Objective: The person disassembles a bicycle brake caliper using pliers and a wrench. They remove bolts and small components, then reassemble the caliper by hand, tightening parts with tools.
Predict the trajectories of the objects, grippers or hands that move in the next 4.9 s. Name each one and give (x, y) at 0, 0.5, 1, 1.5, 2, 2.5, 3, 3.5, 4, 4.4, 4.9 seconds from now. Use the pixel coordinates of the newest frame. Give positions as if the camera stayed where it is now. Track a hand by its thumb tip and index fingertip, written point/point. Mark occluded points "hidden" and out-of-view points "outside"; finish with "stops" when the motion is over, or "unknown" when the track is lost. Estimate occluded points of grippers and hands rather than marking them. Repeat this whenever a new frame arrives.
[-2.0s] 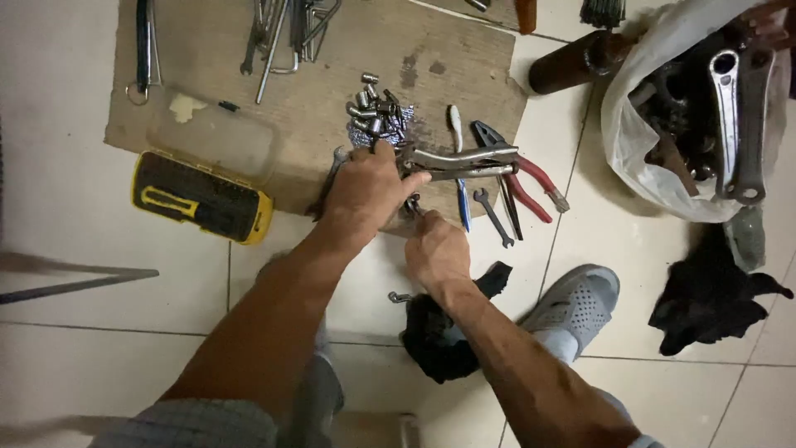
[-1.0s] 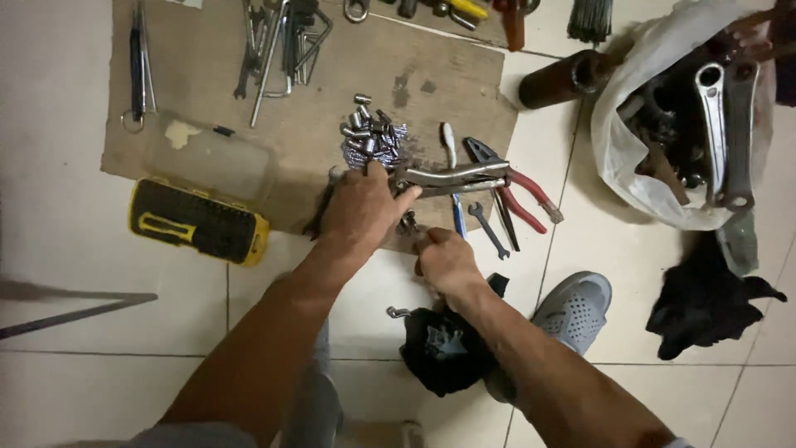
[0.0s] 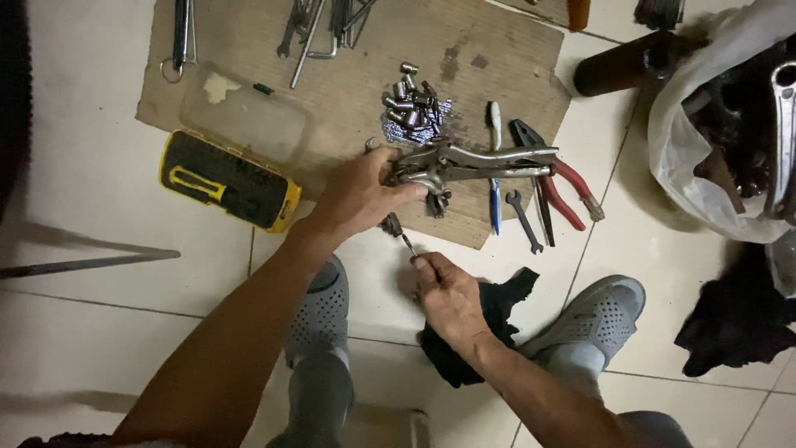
silver locking pliers: (475, 162) (476, 160) (476, 163) (465, 161) (466, 185) (510, 212) (522, 207) (516, 219) (492, 234) (483, 239) (502, 233)
metal bicycle brake caliper: (417, 188) (416, 187) (416, 188) (414, 186) (413, 197) (453, 190) (462, 178) (465, 172) (452, 196) (452, 205) (460, 200)
dark open-end wrench: (412, 250) (441, 248) (440, 254) stops
left hand: (431, 191)/(402, 157) (399, 171)/(379, 169) (403, 205)/(383, 177) (395, 199)/(386, 189) (392, 196)/(393, 192) (423, 176)/(430, 192) (462, 192)/(471, 177) (489, 187)/(497, 191) (469, 192)/(451, 217) (463, 204)/(449, 222) (456, 188)/(456, 183)
right hand: (420, 264)/(411, 268) (446, 262)/(442, 242) (448, 261)/(457, 250) (492, 194)/(493, 143) (500, 219)/(497, 200) (530, 261)/(547, 261) (527, 248)/(555, 254) (508, 273)/(532, 261) (507, 282)/(512, 273) (495, 282)/(509, 279) (505, 277)/(512, 279)

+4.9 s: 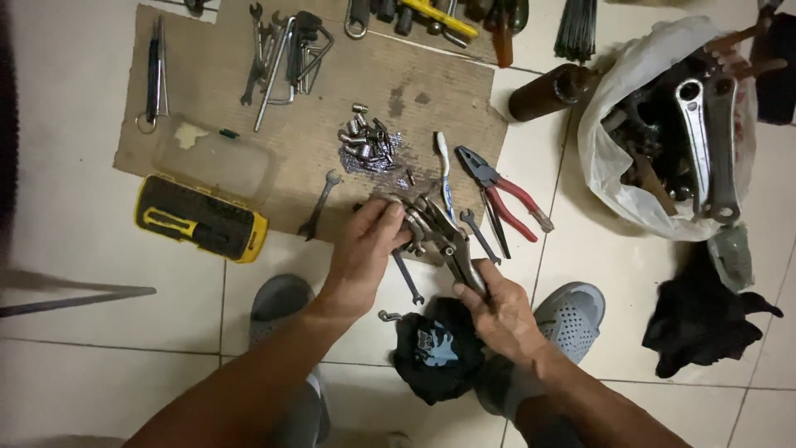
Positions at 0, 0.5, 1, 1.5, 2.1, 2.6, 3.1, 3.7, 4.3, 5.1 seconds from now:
silver locking pliers: (451, 246) (449, 249) (463, 248) (468, 243) (470, 244) (468, 239) (462, 245) stops
left hand: (398, 207)/(404, 204) (390, 214)/(394, 205) (403, 221)/(414, 221) (410, 217)/(425, 214) (409, 221)/(418, 219) (407, 216)/(420, 211) (402, 209)/(408, 215) (400, 205)/(403, 223) (388, 197)/(405, 201) (391, 196)/(406, 211)
right hand: (457, 287)/(464, 289) (448, 296)/(453, 295) (494, 291)/(493, 269) (503, 299)/(507, 266) (496, 291)/(505, 262) (472, 292)/(477, 283) (484, 288)/(484, 273) (475, 291)/(480, 275) (493, 290)/(498, 263) (473, 289)/(476, 281)

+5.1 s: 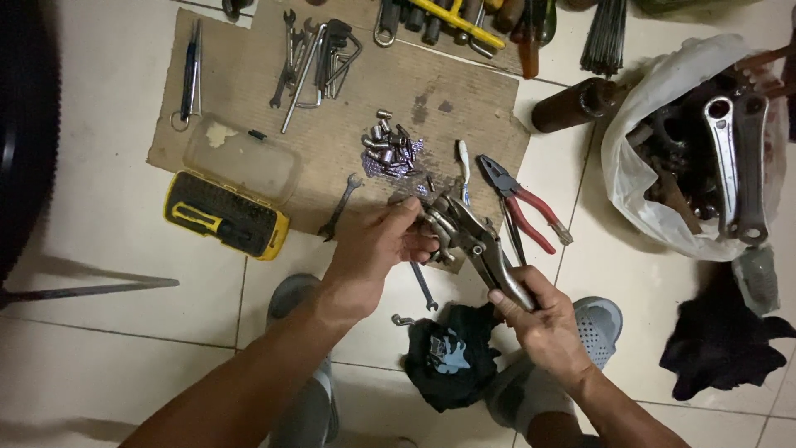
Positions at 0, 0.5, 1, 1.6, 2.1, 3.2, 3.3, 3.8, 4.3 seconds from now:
silver locking pliers: (480, 249) (477, 254) (464, 260) (430, 187) (424, 188) (422, 185) (426, 184) (430, 191) (424, 191)
metal bicycle brake caliper: (432, 228) (432, 238) (412, 278) (403, 245) (404, 251) (412, 258) (415, 258) (427, 263) (425, 260)
dark open-end wrench: (422, 281) (422, 281) (422, 281) (422, 281) (416, 287) (421, 304) (419, 306) (442, 309) (452, 315)
left hand: (416, 202)/(429, 218) (412, 200)/(394, 207) (418, 262)/(419, 251) (397, 239)/(401, 214) (398, 246)/(402, 229) (409, 253)/(398, 236) (412, 252)/(395, 234) (421, 257)/(412, 262) (415, 258)/(398, 261)
right hand: (491, 298)/(494, 290) (482, 303)/(487, 294) (493, 271)/(491, 267) (461, 228)/(469, 225) (418, 305)/(425, 283) (426, 320)/(425, 322) (426, 320)/(425, 318) (442, 324)/(444, 320) (456, 339)/(460, 336)

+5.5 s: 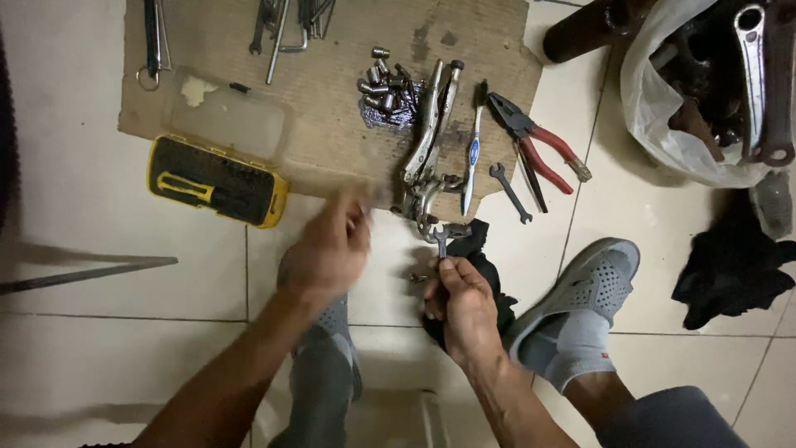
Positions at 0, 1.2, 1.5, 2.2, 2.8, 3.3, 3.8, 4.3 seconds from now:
silver locking pliers: (432, 131) (432, 131) (432, 131) (432, 131) (432, 131) (432, 131) (432, 131) (422, 111)
dark open-end wrench: (443, 253) (438, 249) (437, 249) (442, 244) (446, 239) (438, 233) (442, 232) (440, 227)
dark open-end wrench: (373, 199) (409, 224) (410, 204) (417, 224) (422, 222) (419, 218) stops
left hand: (373, 215)/(366, 208) (407, 222)/(411, 223) (409, 235)/(412, 233) (413, 227)/(416, 228) (416, 226)/(419, 227) (406, 219)/(424, 209) (409, 217)/(407, 225) (399, 217)/(398, 221)
right hand: (445, 263)/(429, 265) (444, 256)/(429, 258) (440, 254)/(423, 257) (444, 249)/(435, 252) (432, 240)/(468, 221) (432, 236)/(443, 224) (431, 236)/(447, 223) (420, 235)/(444, 219)

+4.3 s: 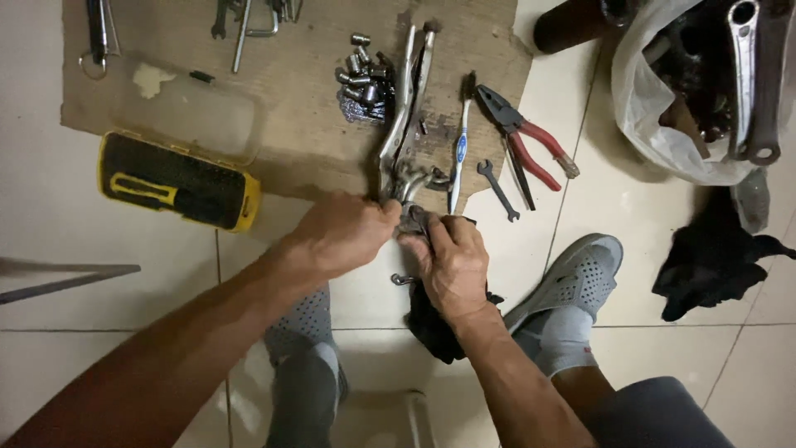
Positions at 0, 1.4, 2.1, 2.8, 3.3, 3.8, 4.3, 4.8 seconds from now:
silver locking pliers: (405, 109) (367, 105) (372, 105) (405, 126) stops
metal bicycle brake caliper: (414, 197) (406, 193) (407, 193) (411, 212) (403, 211) stops
dark open-end wrench: (425, 230) (413, 209) (416, 211) (433, 221) (424, 223) (425, 219) (422, 241) (422, 245)
dark open-end wrench: (403, 217) hidden hidden (398, 224) (392, 228) (393, 235) (348, 213) (328, 177)
left hand: (382, 220)/(381, 224) (393, 217)/(378, 237) (384, 223)/(379, 220) (368, 245)/(374, 234) (386, 227)/(386, 245) (394, 244)/(389, 251) (351, 225)/(357, 225) (351, 197)/(342, 193)
right hand: (405, 239)/(429, 220) (417, 220)/(418, 203) (415, 223)/(421, 205) (432, 232)/(437, 228) (407, 228)/(421, 240) (409, 227)/(422, 234) (427, 246)/(420, 251) (428, 248)/(426, 245)

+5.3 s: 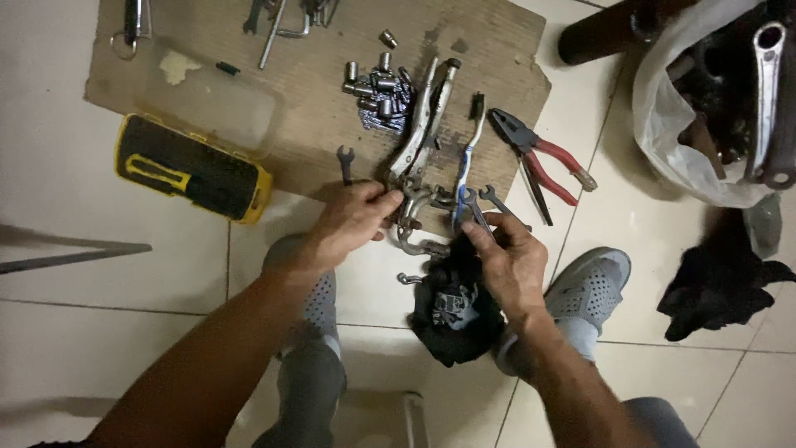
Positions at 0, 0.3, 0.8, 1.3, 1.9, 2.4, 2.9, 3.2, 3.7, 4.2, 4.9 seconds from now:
silver locking pliers: (422, 128) (421, 135) (437, 159) (436, 152) (435, 154) (433, 153) (436, 153) (433, 152) (430, 152) (420, 147) (416, 148)
metal bicycle brake caliper: (413, 218) (418, 223) (452, 250) (447, 241) (435, 242) (433, 241) (435, 237) (431, 237) (424, 236) (414, 234) (408, 237)
left hand: (398, 193)/(391, 205) (413, 192)/(410, 200) (444, 228)/(437, 221) (445, 223)/(441, 220) (442, 220)/(431, 220) (432, 224)/(418, 221) (439, 224)/(413, 219) (440, 221)/(419, 213) (428, 224)/(413, 213) (400, 211)/(406, 216) (393, 215)/(400, 217)
right hand: (466, 225)/(477, 219) (490, 247)/(499, 225) (475, 266)/(487, 254) (455, 244)/(461, 254) (443, 248)/(440, 242) (435, 246)/(432, 236) (443, 253)/(441, 241) (449, 242)/(440, 234) (442, 231)/(448, 222) (451, 218)/(455, 209) (444, 252)/(447, 242)

